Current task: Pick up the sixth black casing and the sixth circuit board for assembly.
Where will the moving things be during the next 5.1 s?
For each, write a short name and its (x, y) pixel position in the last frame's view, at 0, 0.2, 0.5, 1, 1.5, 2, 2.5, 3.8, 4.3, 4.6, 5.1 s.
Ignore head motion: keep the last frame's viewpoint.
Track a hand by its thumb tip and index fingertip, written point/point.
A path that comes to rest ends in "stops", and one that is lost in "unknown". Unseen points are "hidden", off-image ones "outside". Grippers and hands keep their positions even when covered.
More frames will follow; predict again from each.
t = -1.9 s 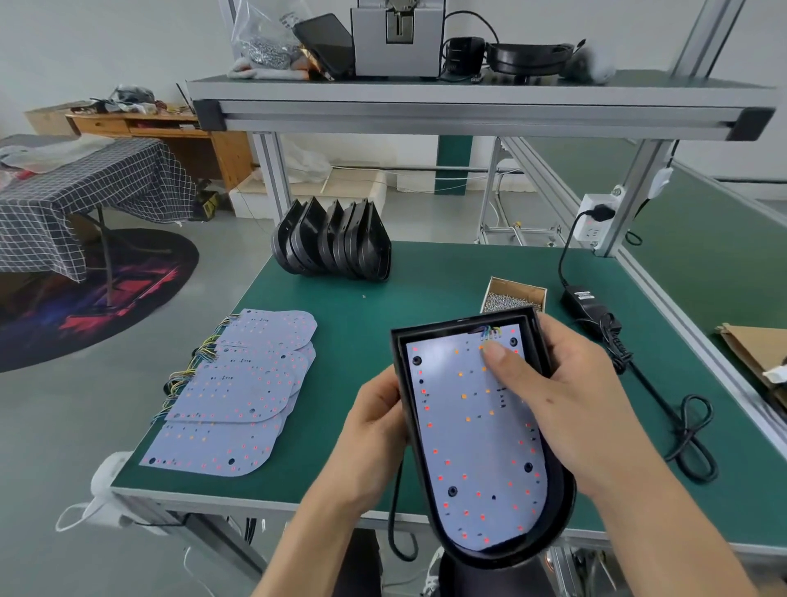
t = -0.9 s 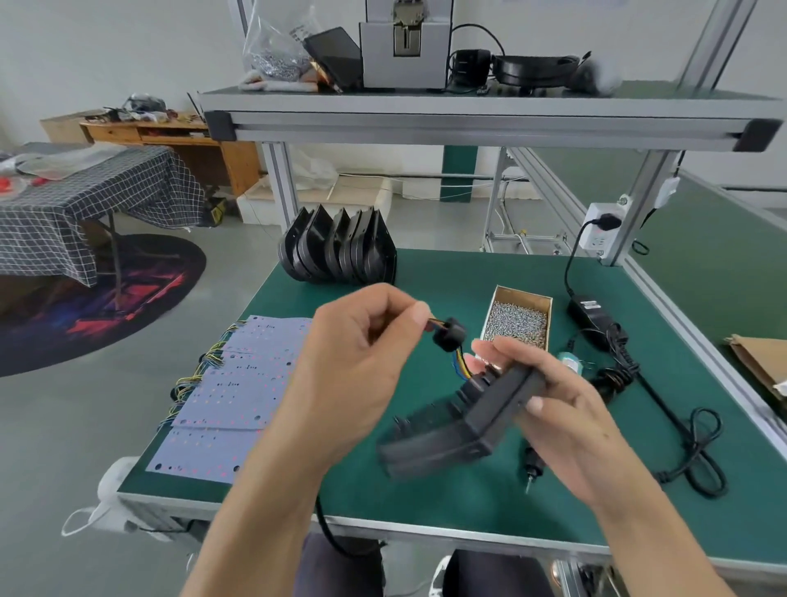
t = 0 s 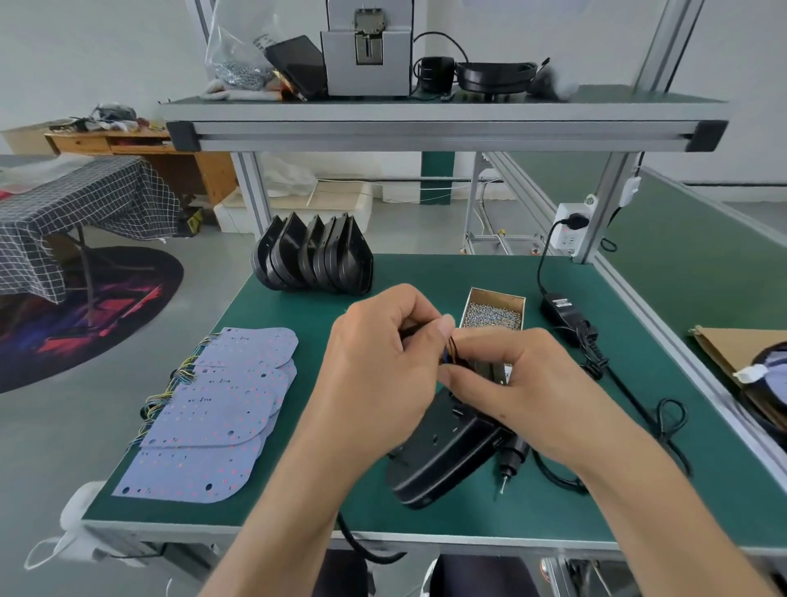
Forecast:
black casing with circuit board: (453, 437) (447, 454) (463, 465) (456, 456) (440, 469) (454, 470) (437, 475) (446, 423) (476, 432) (486, 441) (474, 445)
left hand: (440, 320)/(436, 351) (450, 329)/(442, 358) (460, 340)/(457, 367) (454, 341)/(446, 372) (448, 338)/(439, 370) (432, 324)/(424, 358) (450, 334)/(442, 368) (383, 295)/(400, 316) (431, 341)/(441, 326) (442, 370)/(447, 338) (446, 365)/(445, 336)
right hand: (438, 372)/(425, 366) (441, 398)/(428, 405) (451, 402)/(451, 427) (437, 393)/(424, 399) (429, 401)/(416, 388) (438, 399)/(421, 389) (428, 405)/(408, 397) (442, 408)/(464, 337) (500, 357)/(474, 302) (503, 355)/(468, 304) (493, 343)/(465, 299)

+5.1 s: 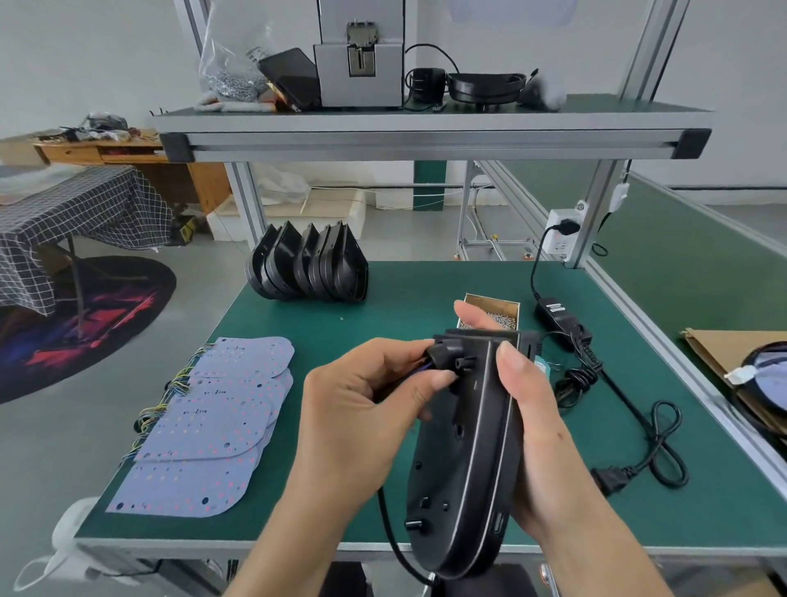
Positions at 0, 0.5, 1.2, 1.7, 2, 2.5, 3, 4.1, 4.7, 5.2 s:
black casing with circuit board: (473, 453) (463, 424) (457, 416) (458, 416) (458, 412) (447, 445) (466, 450) (504, 432) (502, 452) (491, 465)
left hand: (444, 373)/(442, 345) (445, 372)/(441, 349) (417, 362)/(430, 358) (420, 362)/(432, 339) (419, 362)/(435, 339) (435, 394)/(420, 415) (457, 392)/(445, 416) (453, 387)/(462, 360) (461, 395)/(468, 351) (456, 398)/(464, 365)
right hand: (490, 352)/(461, 307) (456, 399)/(471, 299) (437, 425)/(470, 297) (431, 440)/(461, 298) (419, 429)/(460, 298) (472, 396)/(449, 340) (467, 409)/(450, 399) (509, 405)/(500, 310) (514, 405)/(484, 322) (492, 388)/(466, 331)

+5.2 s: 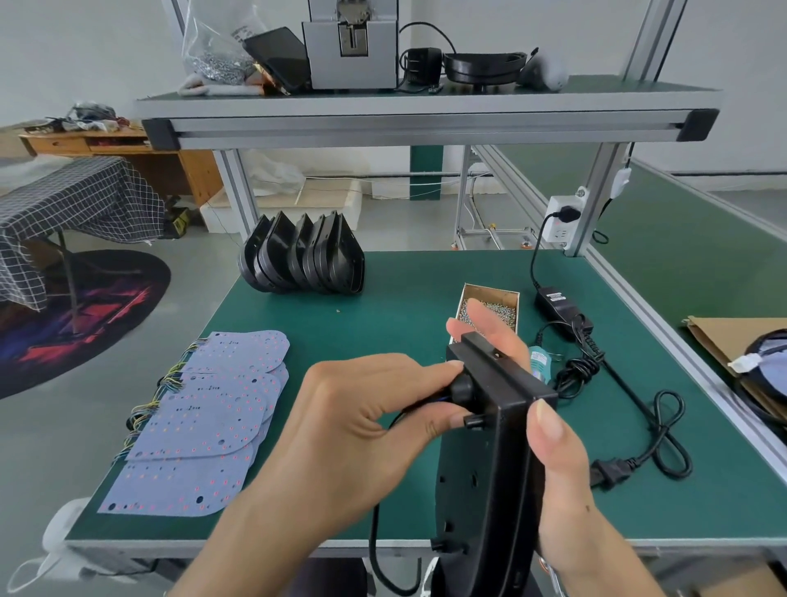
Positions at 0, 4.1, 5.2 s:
black casing with circuit board: (494, 465) (423, 429) (477, 460)
left hand: (457, 395)/(465, 360) (391, 377)/(429, 362) (427, 388)/(415, 409)
right hand: (495, 384)/(466, 323) (431, 342)/(446, 373) (482, 362)/(445, 381)

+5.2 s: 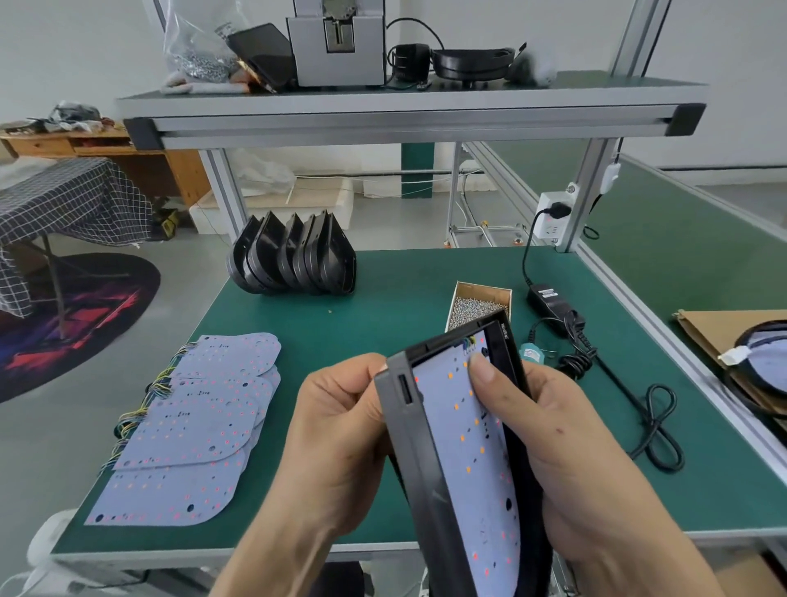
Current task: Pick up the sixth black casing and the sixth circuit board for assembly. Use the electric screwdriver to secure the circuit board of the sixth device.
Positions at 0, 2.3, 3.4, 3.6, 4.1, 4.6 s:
black casing with circuit board: (470, 462) (410, 417) (418, 418) (427, 414) stops
teal electric screwdriver: hidden (520, 393) (520, 393) (521, 396) (587, 394) (581, 410)
left hand: (419, 390)/(407, 411) (344, 359)/(395, 372) (398, 411)/(381, 415) (392, 392)/(371, 396) (469, 331)/(471, 336) (473, 340)/(468, 336)
right hand: (473, 363)/(437, 382) (396, 441)/(419, 388) (502, 384)/(538, 386) (494, 405)/(533, 402) (555, 390)/(550, 357) (549, 385)/(539, 378)

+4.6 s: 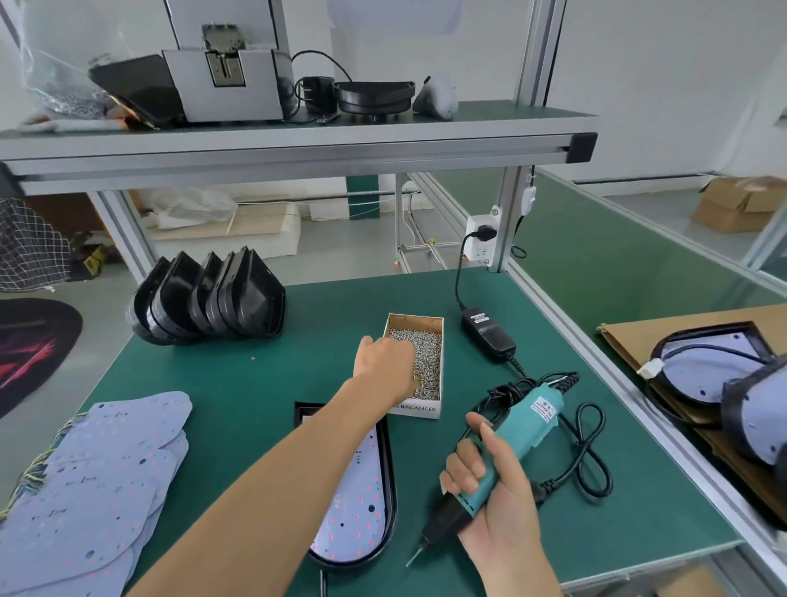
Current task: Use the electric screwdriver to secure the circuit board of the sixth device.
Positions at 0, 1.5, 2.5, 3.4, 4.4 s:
teal electric screwdriver: (502, 458) (508, 456) (508, 465) (484, 462) (441, 448)
small silver screw: hidden (379, 531) (382, 539) (354, 523) (334, 534)
left hand: (406, 376)/(399, 374) (367, 546)/(381, 556) (375, 548)/(389, 560) (367, 556)/(348, 496) (324, 498)/(302, 511)
right hand: (476, 427)/(465, 419) (521, 401)/(500, 407) (523, 407)/(500, 411) (507, 406)/(485, 414) (427, 408)/(414, 419)

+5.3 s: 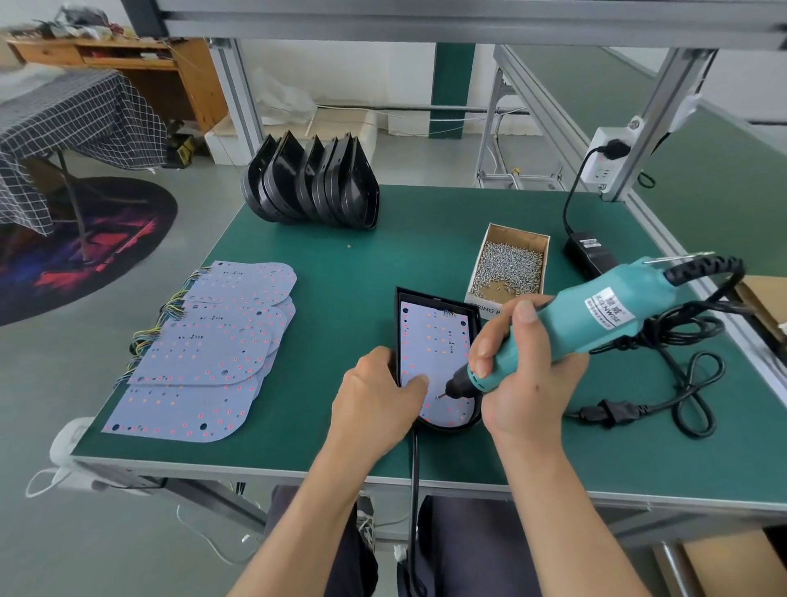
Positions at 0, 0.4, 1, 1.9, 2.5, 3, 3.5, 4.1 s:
teal electric screwdriver: (566, 327) (560, 325) (557, 326) (615, 367) (606, 376) (604, 374) (620, 349) (620, 333)
small silver screw: hidden hidden hidden hidden hidden hidden (453, 345) (446, 370)
left hand: (416, 374)/(392, 384) (416, 373)/(390, 384) (417, 374)/(390, 385) (422, 303)/(413, 314) (494, 281)/(490, 276) (508, 269)/(505, 272) (449, 347)/(449, 346) (439, 353)/(447, 380)
right hand: (515, 302)/(514, 313) (507, 301)/(510, 315) (507, 299)/(502, 309) (632, 324)/(605, 330) (627, 338)/(596, 340) (620, 336)/(594, 341) (648, 304)/(618, 312) (659, 286)/(621, 295)

